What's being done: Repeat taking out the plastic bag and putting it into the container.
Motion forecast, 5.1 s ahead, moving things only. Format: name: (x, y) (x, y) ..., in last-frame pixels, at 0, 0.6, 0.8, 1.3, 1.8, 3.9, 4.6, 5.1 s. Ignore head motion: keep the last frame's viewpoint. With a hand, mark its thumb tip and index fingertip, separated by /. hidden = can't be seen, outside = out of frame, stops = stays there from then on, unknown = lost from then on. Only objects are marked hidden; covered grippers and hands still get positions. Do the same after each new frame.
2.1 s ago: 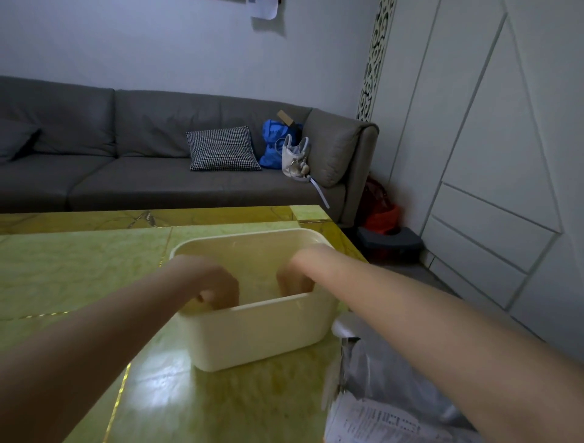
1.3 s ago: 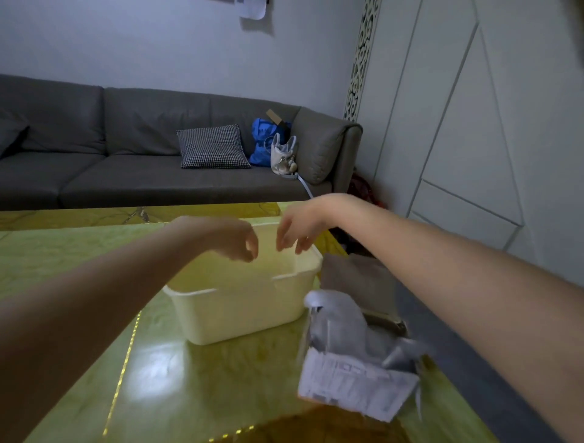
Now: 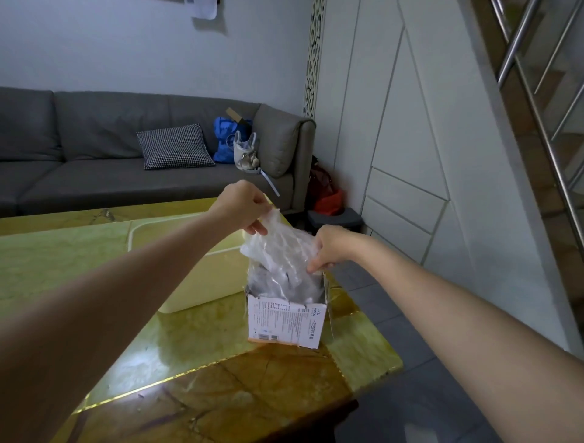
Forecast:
clear plastic glove-shaped bag: (281, 251) (291, 257) (289, 255) (287, 242) (269, 215) hidden (179, 259) hidden
clear plastic glove-shaped bag: hidden hidden hidden hidden hidden (272, 228) (272, 228) (299, 257)
left hand: (265, 205)/(268, 213) (300, 243)/(296, 236) (288, 229)/(289, 234) (261, 200)/(262, 205) (257, 186)/(257, 194) (180, 272)/(189, 274) (219, 224)/(227, 230) (307, 231)/(304, 222)
right hand: (306, 272)/(324, 263) (292, 251)/(315, 250) (293, 249)/(321, 245) (317, 231)/(308, 227) (307, 270)/(310, 274) (237, 252)/(237, 255) (228, 211)/(233, 212) (295, 218)/(293, 221)

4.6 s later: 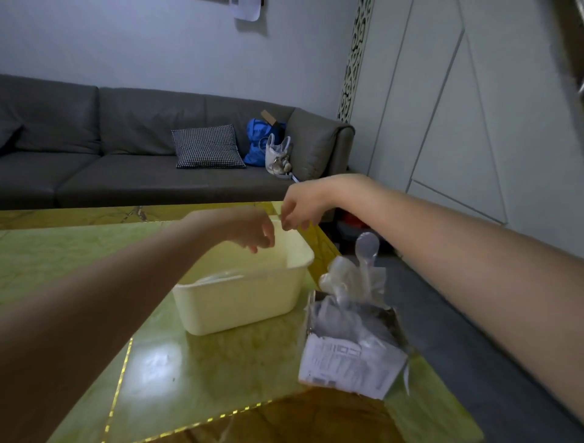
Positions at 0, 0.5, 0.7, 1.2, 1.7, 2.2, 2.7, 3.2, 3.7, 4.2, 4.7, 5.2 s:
clear plastic glove-shaped bag: (356, 279) (388, 303) (403, 298) (369, 250) (357, 216) (332, 279) (327, 221) (240, 227) (253, 266) (244, 273) hidden hidden
clear plastic glove-shaped bag: hidden hidden hidden hidden hidden hidden (343, 295) (343, 295) (343, 295) (343, 295) (343, 295) (366, 258)
left hand: (266, 239)/(274, 246) (381, 262)/(375, 248) (368, 253)/(365, 263) (338, 236)/(329, 244) (280, 223)/(278, 228) (347, 256)/(332, 236) (311, 246)/(300, 248) (209, 212)/(185, 187) (218, 281)/(234, 285) (222, 277)/(226, 278) (349, 256)/(343, 242) (361, 239)/(345, 198)
right hand: (279, 226)/(282, 227) (364, 243)/(362, 247) (360, 201)/(361, 204) (370, 228)/(370, 234) (396, 191)/(389, 204) (353, 246)/(350, 260) (332, 161)/(324, 175) (277, 202)/(285, 213) (266, 245)/(272, 240) (273, 267)/(276, 268) (338, 257)/(352, 253) (359, 210)/(344, 213)

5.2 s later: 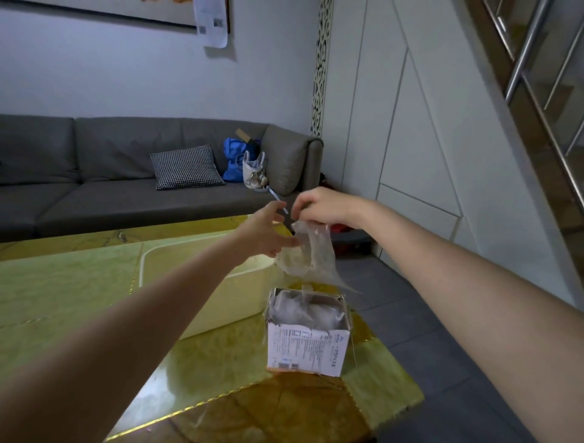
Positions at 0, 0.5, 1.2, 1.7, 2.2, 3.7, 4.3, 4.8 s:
clear plastic glove-shaped bag: (310, 254) (250, 238) (267, 231) (215, 213) (229, 266) hidden hidden hidden
clear plastic glove-shaped bag: hidden hidden hidden hidden hidden (301, 310) (305, 308) (285, 251)
left hand: (302, 238)/(291, 206) (240, 217)/(243, 227) (210, 227)/(196, 247) (190, 194)/(182, 174) (205, 283)/(211, 266) (282, 271)/(278, 270) (286, 306)/(289, 295) (272, 236)/(267, 244)
right hand: (300, 215)/(289, 218) (253, 203)/(263, 212) (298, 191)/(295, 200) (214, 175)/(212, 189) (239, 243)/(241, 249) (291, 277)/(289, 275) (303, 283)/(299, 269) (294, 230)/(287, 251)

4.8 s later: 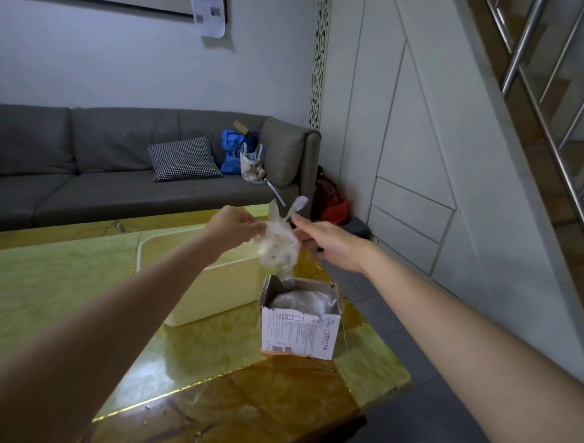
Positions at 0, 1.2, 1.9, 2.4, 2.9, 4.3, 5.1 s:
clear plastic glove-shaped bag: (279, 239) (263, 218) (263, 225) (262, 260) (247, 226) (225, 268) hidden
left hand: (266, 224)/(261, 233) (255, 218)/(255, 214) (198, 185)/(176, 179) (257, 241)/(251, 241) (233, 214)/(209, 192) (191, 278)/(202, 272) (193, 269)/(196, 259)
right hand: (287, 218)/(280, 238) (298, 200)/(317, 207) (283, 210)/(292, 210) (271, 211)/(276, 216) (249, 177)/(254, 180) (242, 251)/(244, 252) (237, 262)/(229, 251)

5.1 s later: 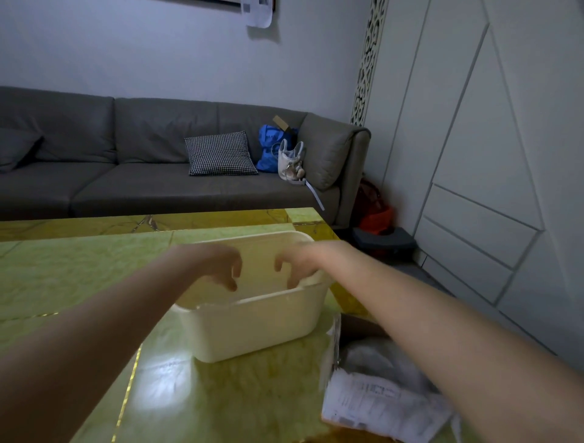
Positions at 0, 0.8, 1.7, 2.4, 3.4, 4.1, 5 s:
clear plastic glove-shaped bag: hidden (383, 354) (403, 352) (404, 328) (293, 227) (272, 281) hidden
left hand: (234, 290)/(237, 275) (364, 352)/(372, 327) (383, 370)/(382, 335) (378, 363)/(361, 330) (255, 178)/(251, 188) (231, 302)/(249, 295) (233, 304)/(224, 307)
right hand: (288, 285)/(277, 267) (384, 339)/(382, 344) (383, 315)/(406, 312) (404, 257)/(427, 264) (349, 161)/(358, 153) (298, 259)/(274, 251) (287, 289)/(284, 285)

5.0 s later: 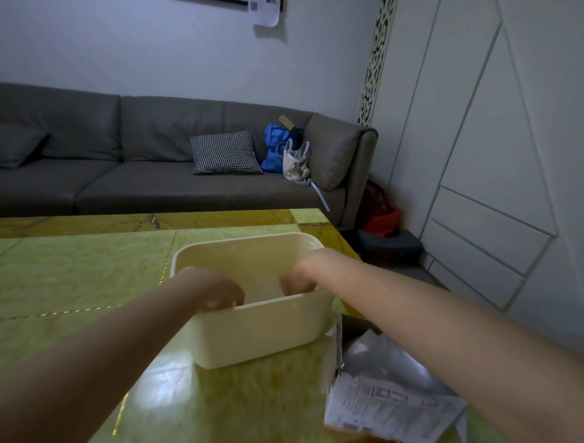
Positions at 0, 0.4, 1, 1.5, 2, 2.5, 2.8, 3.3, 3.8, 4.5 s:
clear plastic glove-shaped bag: (383, 358) (383, 358) (370, 334) (374, 334) (392, 285) (381, 211) (343, 240) (369, 235) (336, 242) (273, 285)
left hand: (236, 306)/(227, 310) (310, 277)/(321, 268) (376, 290)/(368, 285) (426, 285)/(400, 292) (403, 385)/(382, 342) (406, 259)/(382, 240) (330, 210)/(338, 214) (253, 250)/(256, 256) (290, 248)/(290, 258) (241, 301)/(253, 295)
right hand: (292, 292)/(289, 287) (347, 283)/(347, 288) (382, 398)/(400, 389) (384, 309)/(383, 309) (420, 245)/(411, 244) (442, 222)/(434, 215) (404, 268)/(396, 260) (435, 217)/(444, 231) (367, 178)/(361, 184) (298, 256)/(288, 257)

